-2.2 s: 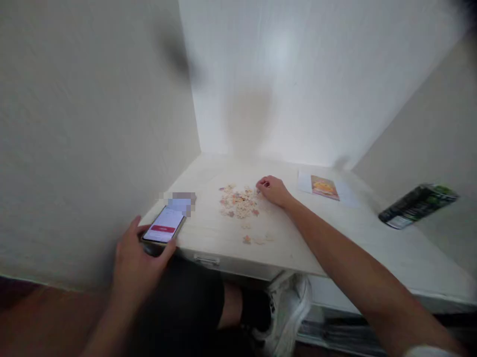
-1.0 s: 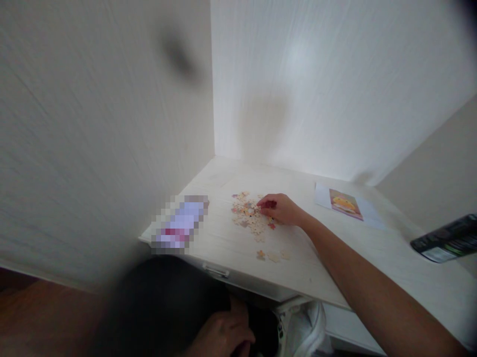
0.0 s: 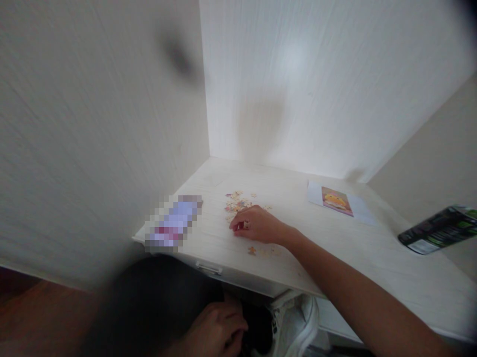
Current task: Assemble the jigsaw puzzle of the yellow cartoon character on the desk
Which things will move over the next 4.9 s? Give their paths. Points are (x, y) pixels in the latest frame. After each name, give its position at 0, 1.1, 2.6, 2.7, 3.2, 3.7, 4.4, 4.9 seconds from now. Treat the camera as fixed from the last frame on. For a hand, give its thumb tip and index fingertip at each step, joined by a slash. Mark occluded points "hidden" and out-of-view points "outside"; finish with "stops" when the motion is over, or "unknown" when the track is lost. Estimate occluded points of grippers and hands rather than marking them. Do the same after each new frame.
left hand: (236, 336)/(243, 341) (236, 337)/(245, 340) (182, 203)/(191, 198) (179, 205)/(190, 201) (173, 207)/(186, 203) (165, 215)/(176, 209) (154, 233)/(156, 215) (157, 233)/(156, 212)
right hand: (237, 234)/(232, 233) (245, 226)/(240, 221) (256, 211)/(251, 209) (256, 210)/(251, 209) (255, 210)/(250, 210) (255, 211)/(251, 210) (255, 216)/(251, 217) (259, 222)/(252, 220)

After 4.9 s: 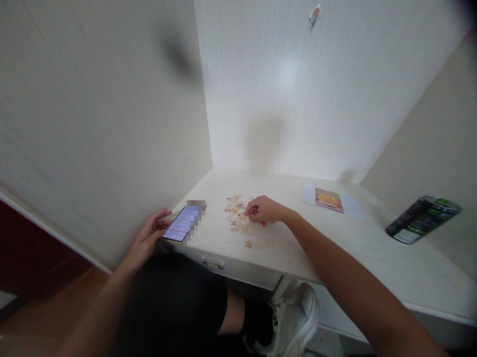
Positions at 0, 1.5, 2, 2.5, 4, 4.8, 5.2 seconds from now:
right hand: (254, 219)/(248, 219) (250, 228)/(242, 225) (249, 229)/(243, 222) (248, 216)/(248, 212) (259, 221)/(255, 215) (262, 196)/(260, 194) (259, 197)/(255, 194)

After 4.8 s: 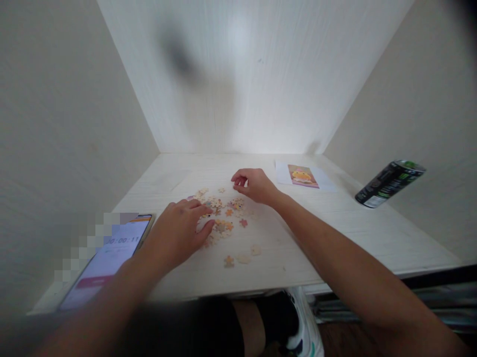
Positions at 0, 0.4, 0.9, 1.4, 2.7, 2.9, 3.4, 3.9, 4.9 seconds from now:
left hand: (214, 221)/(213, 214) (205, 210)/(206, 201) (204, 191)/(203, 193) (212, 187)/(216, 187) (197, 190)/(205, 184) (197, 190)/(206, 183) (199, 192)/(205, 185) (199, 198)/(203, 197) (205, 189)/(210, 179)
right hand: (236, 189)/(232, 185) (232, 189)/(225, 186) (223, 195)/(219, 194) (226, 194)/(217, 194) (241, 202)/(237, 196) (241, 204)/(238, 200) (244, 191)/(244, 191) (243, 201)/(243, 200) (242, 208)/(236, 203)

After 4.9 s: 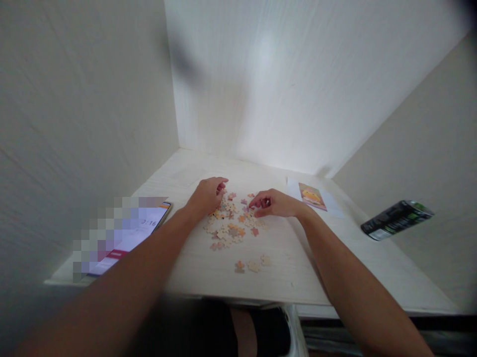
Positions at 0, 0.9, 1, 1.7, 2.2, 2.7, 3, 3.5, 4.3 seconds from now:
left hand: (223, 190)/(228, 182) (217, 191)/(220, 187) (222, 195)/(224, 192) (223, 197)/(227, 197) (229, 202)/(230, 201) (224, 200)/(226, 201) (220, 203)/(225, 204) (226, 203)/(226, 199) (212, 202)/(216, 202)
right hand: (255, 216)/(249, 210) (257, 217)/(254, 212) (258, 217)/(255, 213) (263, 210)/(260, 207) (257, 222)/(249, 214) (258, 221)/(254, 218) (259, 224)/(254, 218) (261, 225)/(256, 219) (259, 215)/(254, 212)

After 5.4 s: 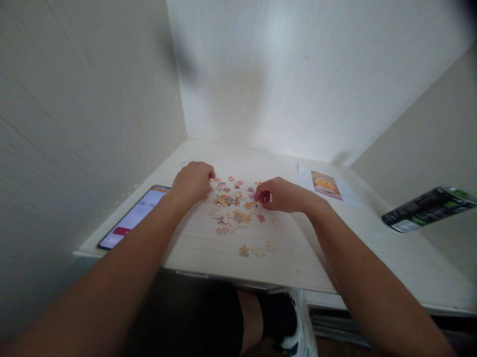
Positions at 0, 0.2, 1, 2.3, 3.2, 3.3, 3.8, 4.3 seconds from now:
yellowish puzzle piece: hidden hidden (237, 193) hidden (202, 186) (202, 186) hidden hidden
pale orange puzzle piece: hidden hidden hidden (244, 195) (241, 191) (243, 191) (233, 189) hidden
left hand: (204, 184)/(212, 180) (202, 189)/(208, 188) (235, 197)/(238, 196) (206, 190)/(213, 186) (238, 192)/(241, 191) (239, 192)/(242, 193) (229, 188)/(232, 190) (217, 193)/(218, 194)
right hand: (268, 204)/(258, 204) (264, 205)/(257, 204) (244, 197)/(238, 198) (247, 200)/(245, 197) (249, 192)/(244, 191) stops

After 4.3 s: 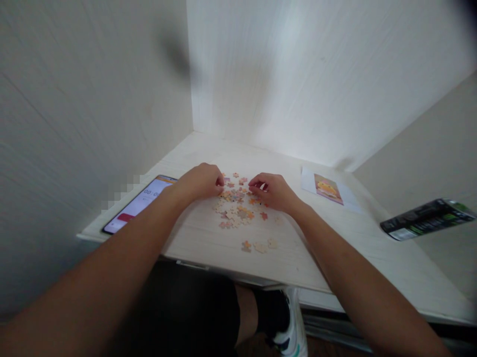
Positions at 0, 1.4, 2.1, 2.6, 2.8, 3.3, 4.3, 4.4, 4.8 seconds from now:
left hand: (221, 188)/(222, 189) (220, 189)/(224, 189) (207, 189)/(218, 188) (208, 195)/(217, 192) (210, 194)/(218, 192) (221, 204)/(221, 202) (227, 203)/(228, 204) (226, 204)/(227, 204) (224, 208)/(227, 205)
right hand: (253, 189)/(249, 188) (253, 188)/(250, 189) (253, 188)/(250, 190) (253, 188)/(250, 190) (250, 192)/(248, 192) (247, 223)/(245, 222) (244, 219)/(240, 219) stops

